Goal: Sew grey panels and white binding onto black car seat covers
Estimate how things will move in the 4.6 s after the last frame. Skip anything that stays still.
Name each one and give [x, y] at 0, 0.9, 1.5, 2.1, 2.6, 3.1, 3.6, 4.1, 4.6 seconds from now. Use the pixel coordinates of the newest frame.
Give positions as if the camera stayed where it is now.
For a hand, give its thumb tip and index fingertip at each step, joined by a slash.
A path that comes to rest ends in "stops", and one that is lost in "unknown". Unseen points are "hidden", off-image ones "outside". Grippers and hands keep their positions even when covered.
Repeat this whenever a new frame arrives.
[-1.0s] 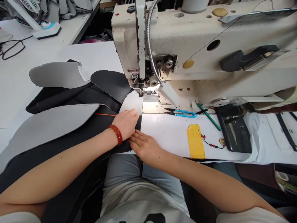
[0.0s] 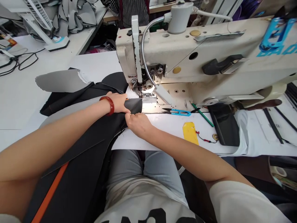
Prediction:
black seat cover with orange stripe and grey panels: [86, 139] [91, 127] [85, 143] [90, 135] [90, 133] [93, 127] [93, 128] [95, 141] [90, 151]
left hand: [128, 109]/[125, 101] [140, 106]/[139, 109] [134, 112]/[136, 106] [135, 112]/[140, 107] [139, 109]/[141, 108] [138, 106]/[140, 104] [139, 101]/[141, 101] [133, 108]/[135, 103] [135, 105]/[137, 105]
right hand: [132, 119]/[129, 118] [139, 118]/[137, 119] [103, 174]/[92, 174] [136, 145]/[131, 142] [138, 121]/[138, 123] [139, 116]/[137, 117] [141, 113]/[137, 114] [136, 135]/[128, 123] [96, 206]/[93, 209]

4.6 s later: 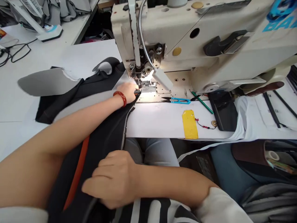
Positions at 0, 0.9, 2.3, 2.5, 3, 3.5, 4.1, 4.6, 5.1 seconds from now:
black seat cover with orange stripe and grey panels: [90, 136] [96, 138] [100, 182] [117, 170] [121, 154] [118, 143] [119, 145] [121, 148] [124, 148]
left hand: [134, 94]/[136, 95] [136, 98]/[139, 99] [55, 165]/[67, 152] [70, 182]/[81, 174] [96, 179]/[118, 174] [113, 107]/[114, 108] [134, 94]/[132, 90] [134, 97]/[137, 94] [132, 100]/[139, 96]
right hand: [99, 184]/[96, 187] [118, 177]/[115, 177] [147, 151]/[144, 152] [149, 133]/[143, 130] [133, 107]/[133, 100] [133, 104]/[132, 101] [134, 103]/[132, 103] [134, 106]/[132, 106] [144, 120]/[142, 112]

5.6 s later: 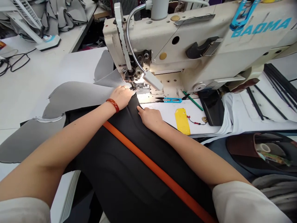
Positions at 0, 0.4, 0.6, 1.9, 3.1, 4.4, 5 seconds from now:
black seat cover with orange stripe and grey panels: [123, 142] [125, 145] [124, 144] [125, 139] [115, 142] [116, 136] [119, 134]
left hand: [128, 95]/[132, 95] [133, 95]/[133, 99] [131, 101]/[133, 98] [130, 97]/[132, 98] [71, 172]/[83, 162] [117, 105]/[122, 103] [125, 104]/[133, 95]
right hand: [140, 112]/[138, 107] [142, 113]/[139, 108] [143, 116]/[143, 108] [142, 110]/[140, 105] [139, 107]/[141, 102] [140, 121]/[139, 117] [160, 149]/[156, 144]

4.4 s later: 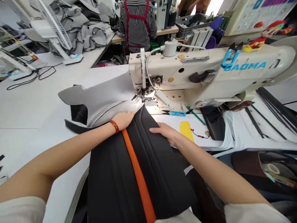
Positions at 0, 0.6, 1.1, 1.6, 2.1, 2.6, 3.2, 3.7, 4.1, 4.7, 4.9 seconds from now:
black seat cover with orange stripe and grey panels: [125, 142] [129, 141] [121, 133] [121, 130] [125, 131] [116, 126] [116, 127] [121, 122] [121, 122] [121, 120] [120, 118]
white binding strip: hidden hidden hidden hidden [266, 116] outside [151, 134] [148, 141] stops
left hand: [128, 114]/[132, 113] [135, 114]/[142, 107] [140, 112]/[141, 109] [140, 110]/[141, 109] [147, 114]/[143, 113] [142, 111]/[142, 113] [139, 110]/[142, 110] [139, 109]/[142, 109] [141, 111]/[142, 109] [141, 110]/[144, 109] [142, 107]/[144, 105]
right hand: [149, 130]/[147, 127] [167, 158]/[162, 153] [144, 147]/[141, 148] [137, 147]/[133, 145] [266, 118]/[270, 117] [293, 123]/[258, 128] [149, 127]/[147, 120] [146, 123]/[143, 115] [146, 123]/[143, 115] [138, 130]/[134, 128] [136, 125]/[133, 124]

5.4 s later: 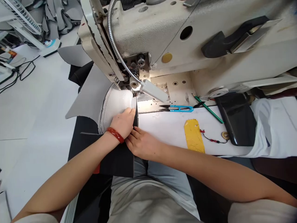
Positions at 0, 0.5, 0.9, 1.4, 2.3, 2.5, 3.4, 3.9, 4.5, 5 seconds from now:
black seat cover with orange stripe and grey panels: [100, 121] [100, 121] [102, 115] [100, 111] [101, 110] [101, 111] [100, 106] [102, 99] [100, 97] [99, 96]
white binding strip: [140, 153] [138, 151] hidden hidden [137, 147] [137, 147] [138, 137] [136, 132] hidden hidden
left hand: [127, 119]/[132, 112] [136, 123]/[133, 113] [132, 115]/[135, 111] [134, 107]/[133, 105] [135, 117]/[135, 112] [134, 123]/[135, 111] [130, 111]/[135, 110] [137, 108]/[135, 107] [131, 105]/[136, 107] [130, 110]/[137, 110]
right hand: [129, 143]/[126, 138] [133, 138]/[139, 141] [137, 136]/[136, 133] [138, 125]/[137, 127] [139, 125]/[137, 125] [139, 125]/[136, 125] [141, 122]/[135, 122] [138, 124]/[137, 127] [133, 125]/[132, 126] [126, 136]/[124, 133]

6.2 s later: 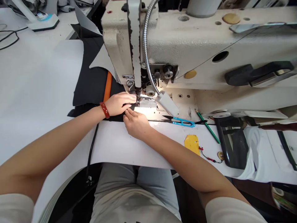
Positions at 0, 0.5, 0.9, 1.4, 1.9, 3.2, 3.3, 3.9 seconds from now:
black seat cover with orange stripe and grey panels: [100, 77] [92, 77] [4, 171] outside [39, 180] [15, 181] [12, 181] [4, 191]
blue thread snips: [181, 121] [181, 121] [181, 121] [181, 121] [181, 121] [172, 117] [174, 117] [104, 143]
left hand: [128, 103]/[134, 103] [104, 98]/[110, 99] outside [41, 176]/[58, 153] [100, 162]/[103, 138] [99, 137]/[106, 130] [91, 133]/[102, 131] [77, 138]/[93, 131]
right hand: [128, 120]/[125, 117] [127, 122]/[122, 117] [95, 155]/[85, 147] [78, 167]/[55, 150] [125, 155]/[122, 157] [177, 123]/[172, 115] [176, 121]/[173, 116] [96, 148]/[100, 132]

